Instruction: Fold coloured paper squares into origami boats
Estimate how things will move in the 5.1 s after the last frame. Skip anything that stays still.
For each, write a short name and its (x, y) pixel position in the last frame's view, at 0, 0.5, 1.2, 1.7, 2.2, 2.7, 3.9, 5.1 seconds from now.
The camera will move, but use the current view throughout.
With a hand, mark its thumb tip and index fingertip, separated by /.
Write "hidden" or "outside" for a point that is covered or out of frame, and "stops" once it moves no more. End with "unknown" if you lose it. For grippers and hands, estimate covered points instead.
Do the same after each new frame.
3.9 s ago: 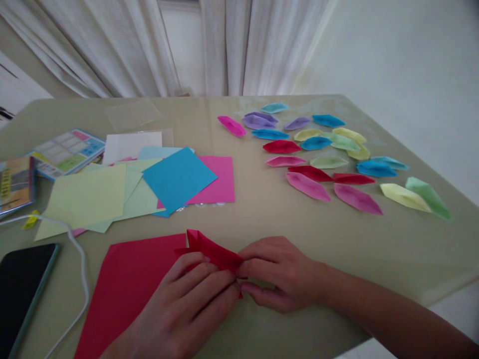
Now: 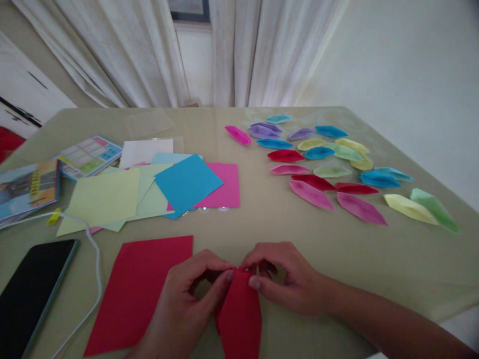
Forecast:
red origami paper boat: (240, 314) (248, 317) (249, 317) (255, 315) (254, 315) (254, 313) (249, 310) (252, 303)
left hand: (232, 271)/(237, 277) (239, 272)/(246, 275) (236, 264)/(240, 276) (241, 270)/(243, 273) (241, 273)/(242, 272) (237, 271)/(243, 272) (237, 278)/(236, 276) (234, 270)/(233, 261)
right hand: (249, 287)/(243, 277) (247, 290)/(245, 284) (245, 278)/(246, 279) (246, 277)/(245, 274) (246, 271)/(248, 274) (248, 269)/(251, 268) (251, 281)/(251, 280) (251, 273)/(252, 278)

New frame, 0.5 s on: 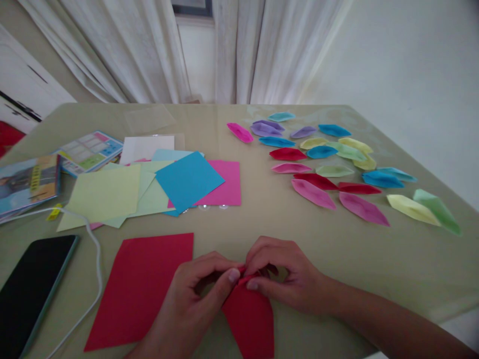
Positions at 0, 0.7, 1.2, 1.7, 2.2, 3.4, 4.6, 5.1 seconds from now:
red origami paper boat: (249, 315) (250, 315) (256, 314) (255, 313) (255, 312) (250, 308) (253, 301) (254, 309)
left hand: (240, 270)/(247, 273) (237, 262)/(241, 274) (242, 268)/(244, 271) (243, 271)/(243, 270) (238, 270)/(244, 270) (238, 276)/(237, 274) (235, 268)/(234, 259) (238, 271)/(237, 272)
right hand: (248, 288)/(246, 282) (246, 276)/(247, 277) (247, 275)/(246, 272) (247, 269)/(249, 272) (249, 268)/(252, 267) (252, 279)/(252, 278) (252, 272)/(253, 277) (251, 274)/(253, 279)

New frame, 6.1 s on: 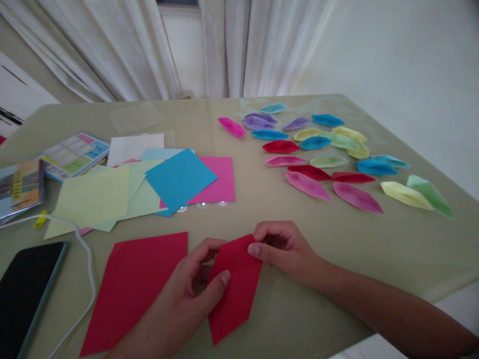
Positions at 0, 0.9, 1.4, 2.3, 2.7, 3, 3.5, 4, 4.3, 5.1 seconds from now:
red origami paper boat: (235, 285) (227, 233) (229, 236) (228, 235) (234, 222) (229, 223) (229, 232) (227, 236) (229, 235) (228, 231)
left hand: (233, 275)/(233, 252) (212, 244)/(209, 243) (218, 250)/(214, 244) (198, 232)/(213, 231) (200, 239)/(201, 228) (198, 239)/(204, 227) (200, 241)/(208, 236) (197, 242)/(210, 233) (198, 242)/(211, 230) (205, 239)/(208, 241)
right hand: (249, 245)/(254, 250) (248, 236)/(254, 249) (248, 242)/(251, 250) (256, 222)/(259, 249) (259, 216)/(259, 240) (254, 221)/(254, 238) (260, 230)/(254, 232) (256, 230)/(247, 228) (258, 232)/(246, 232) (251, 236)/(247, 236)

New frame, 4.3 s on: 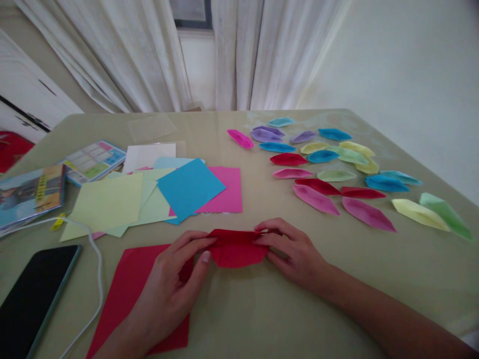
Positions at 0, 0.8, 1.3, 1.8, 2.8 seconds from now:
left hand: (205, 253)/(219, 242) (212, 250)/(214, 252) (214, 256)/(218, 250) (208, 258)/(219, 249) (211, 265)/(215, 263)
right hand: (265, 246)/(253, 245) (259, 250)/(255, 250) (256, 253)/(258, 257) (252, 262)/(251, 248) (258, 257)/(259, 266)

